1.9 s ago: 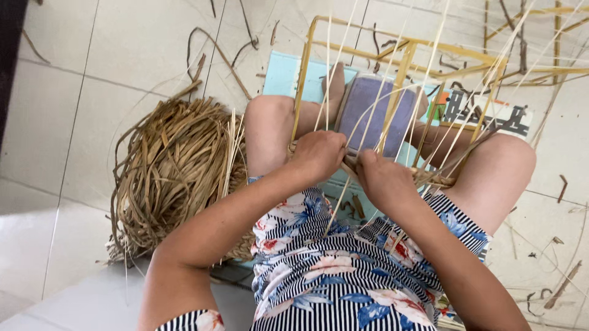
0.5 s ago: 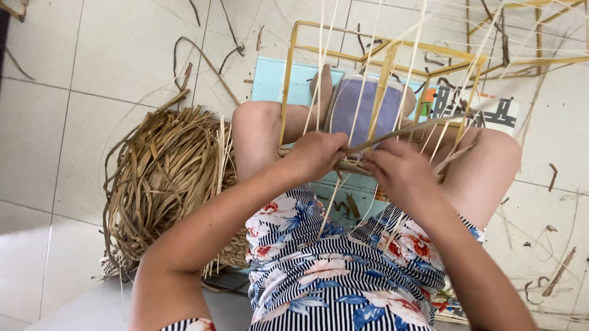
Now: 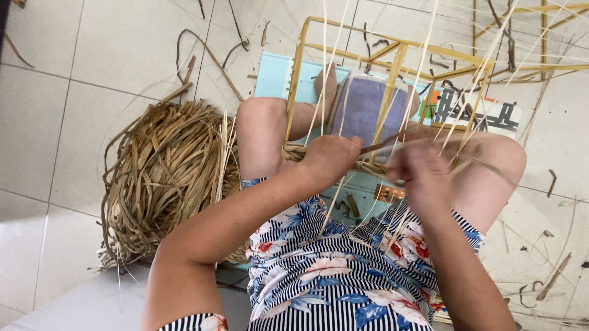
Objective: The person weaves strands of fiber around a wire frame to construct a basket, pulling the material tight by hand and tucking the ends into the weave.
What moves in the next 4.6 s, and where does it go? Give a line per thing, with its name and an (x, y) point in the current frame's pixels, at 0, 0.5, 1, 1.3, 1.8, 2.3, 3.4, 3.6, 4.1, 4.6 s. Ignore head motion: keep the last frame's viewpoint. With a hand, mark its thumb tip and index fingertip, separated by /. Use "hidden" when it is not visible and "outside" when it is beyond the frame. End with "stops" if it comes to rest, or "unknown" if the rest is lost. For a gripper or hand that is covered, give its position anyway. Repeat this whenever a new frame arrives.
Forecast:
yellow wire basket frame with white stakes: (388, 103) (389, 102) (390, 104) (399, 105) (412, 80) (395, 106) (387, 99) (388, 100) (383, 97) (383, 97)
dried brown fiber strand: (391, 140) (464, 200) (458, 204) (446, 201) (470, 170) (382, 180) (418, 201) (411, 209) (402, 202) (394, 200)
left hand: (350, 151)/(349, 150) (348, 154)/(349, 153) (351, 158)/(345, 161) (353, 155)/(346, 158) (355, 139)/(349, 141) (350, 153)/(344, 156) (353, 153)/(349, 155) (360, 148)/(358, 131) (199, 185)/(194, 184) (198, 170)/(187, 173)
right hand: (413, 142)/(400, 148) (379, 168)/(385, 162) (370, 174)/(377, 157) (374, 148)/(388, 123) (387, 127)/(384, 123) (379, 133)/(378, 135) (468, 235)/(464, 207) (496, 226)/(514, 195) (443, 226)/(444, 193) (409, 219)/(409, 188)

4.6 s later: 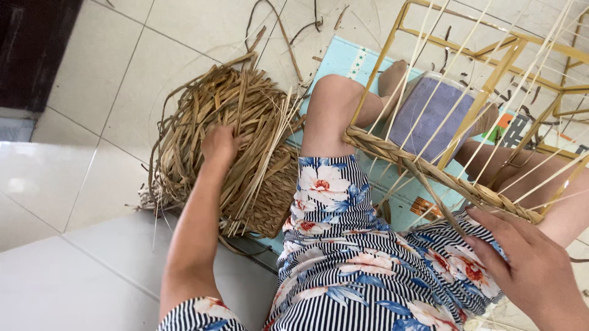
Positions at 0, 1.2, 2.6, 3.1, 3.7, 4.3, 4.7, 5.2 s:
yellow wire basket frame with white stakes: (479, 109) (479, 109) (479, 109) (479, 109) (483, 116) (483, 118) (481, 120) (473, 119)
dried brown fiber strand: (453, 219) (473, 222) (465, 228) (465, 228) (433, 222) (506, 254) (469, 240) (461, 235)
long tan fiber strand: hidden (267, 156) (466, 213) (414, 221) (334, 234) (545, 251) (540, 241) (510, 216)
left hand: (246, 141)/(235, 141) (249, 152)/(249, 149) (247, 176)/(250, 173) (277, 147)/(275, 139) (401, 177)/(401, 173) (415, 164)/(421, 159) (419, 168)/(419, 163) (418, 166)/(418, 165)
right hand: (469, 241)/(477, 210) (436, 246)/(439, 217) (588, 227)/outside (505, 212)/(508, 205) (411, 171)/(416, 163) (427, 202)/(440, 196) (449, 162)/(438, 151) (485, 178)/(500, 162)

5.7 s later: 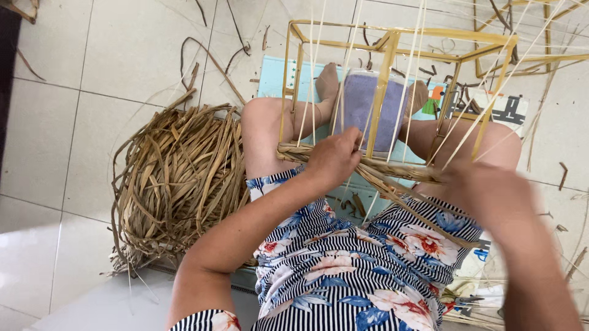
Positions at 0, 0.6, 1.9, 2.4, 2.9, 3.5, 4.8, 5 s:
long tan fiber strand: (437, 184) (499, 170) (456, 184) (493, 198) (471, 176) (473, 186) (432, 193) (443, 207)
left hand: (358, 152)/(354, 142) (369, 161)/(367, 155) (363, 157)/(363, 154) (380, 150)/(382, 149) (378, 156)/(384, 152) (382, 157)/(387, 152) (386, 155)/(378, 146) (394, 161)/(398, 157)
right hand: (444, 188)/(450, 175) (395, 159)/(393, 154) (476, 182)/(468, 184) (569, 197)/(505, 209) (421, 179)/(425, 172) (403, 178)/(405, 173) (428, 191)/(429, 186) (471, 194)/(496, 175)

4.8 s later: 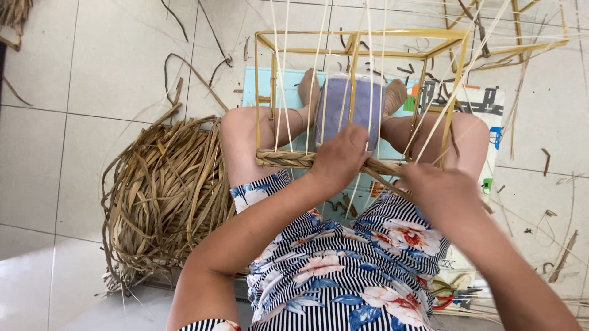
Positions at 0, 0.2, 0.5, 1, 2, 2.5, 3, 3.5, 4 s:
yellow wire basket frame with white stakes: (357, 101) (361, 98) (361, 98) (359, 102) (352, 101) (355, 99) (359, 99) (353, 89) (332, 92)
long tan fiber strand: (414, 187) (425, 199) (414, 195) (447, 120) (494, 143) (492, 98) (468, 168) (420, 145) hidden
left hand: (368, 152)/(359, 145) (375, 157)/(379, 154) (377, 154)/(377, 153) (381, 157)/(378, 154) (377, 154)/(375, 151) (384, 158)/(376, 158) (384, 151)/(381, 152) (401, 139)/(410, 136) (400, 128)/(402, 123)
right hand: (411, 185)/(411, 179) (452, 185)/(474, 165) (420, 204)/(435, 187) (389, 166)/(392, 158) (472, 166)/(505, 126) (414, 160)/(416, 155) (494, 173)/(508, 174) (358, 159)/(363, 151) (327, 170)/(328, 159)

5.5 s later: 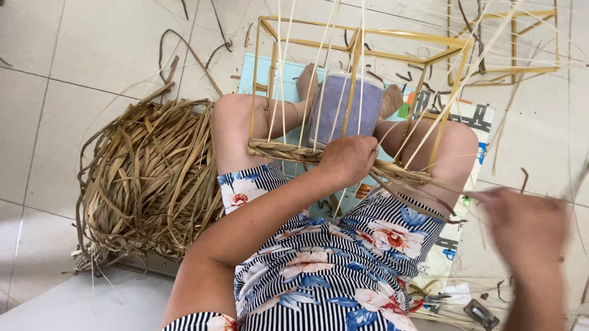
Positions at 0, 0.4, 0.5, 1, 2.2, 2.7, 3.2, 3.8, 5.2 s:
long tan fiber strand: (446, 188) (447, 189) (448, 191) (418, 167) (411, 173) (435, 178) (458, 182) (521, 186) (450, 167)
left hand: (376, 153)/(368, 155) (381, 152)/(372, 151) (381, 148)/(381, 143) (393, 167)/(397, 159) (400, 161)/(394, 161) (405, 166)/(407, 162) (403, 173)/(407, 167) (407, 165)/(407, 164) (419, 170)/(418, 162)
right hand: (480, 200)/(487, 201) (516, 217)/(521, 204) (470, 206)/(474, 192) (416, 165)/(418, 157) (420, 178)/(425, 174) (423, 186)/(433, 184) (421, 165)/(418, 157) (532, 196)/(583, 159) (435, 171)/(433, 170)

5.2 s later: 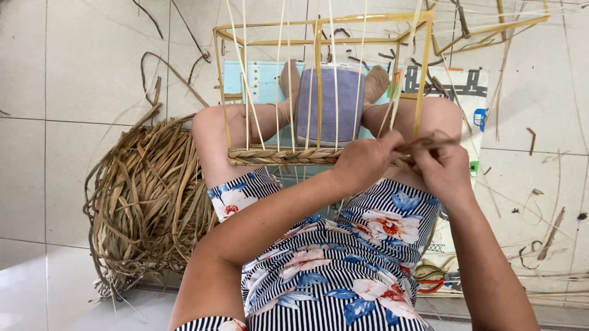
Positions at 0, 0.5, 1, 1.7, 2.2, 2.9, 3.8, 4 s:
yellow wire basket frame with white stakes: (320, 92) (348, 93) (353, 84) (347, 90) (321, 97) (321, 97) (325, 95) (321, 100)
long tan fiber strand: (428, 144) (430, 163) (433, 164) (413, 163) (433, 159) (433, 159) hidden hidden
wide tan fiber strand: hidden hidden hidden (185, 193) (149, 168) (471, 159) (395, 153) (391, 163)
left hand: (399, 152)/(396, 144) (418, 155)/(431, 144) (191, 123)/(188, 115) (195, 199)/(190, 201) (214, 190)/(210, 181) (320, 155)/(317, 134) (342, 153)/(336, 147) (334, 165)/(329, 161)
right hand: (415, 151)/(414, 149) (424, 163)/(430, 158) (449, 157)/(459, 153) (407, 173)/(416, 164) (302, 217)/(294, 191) (554, 200)/(551, 193) (405, 171)/(419, 146) (400, 179)/(416, 158)

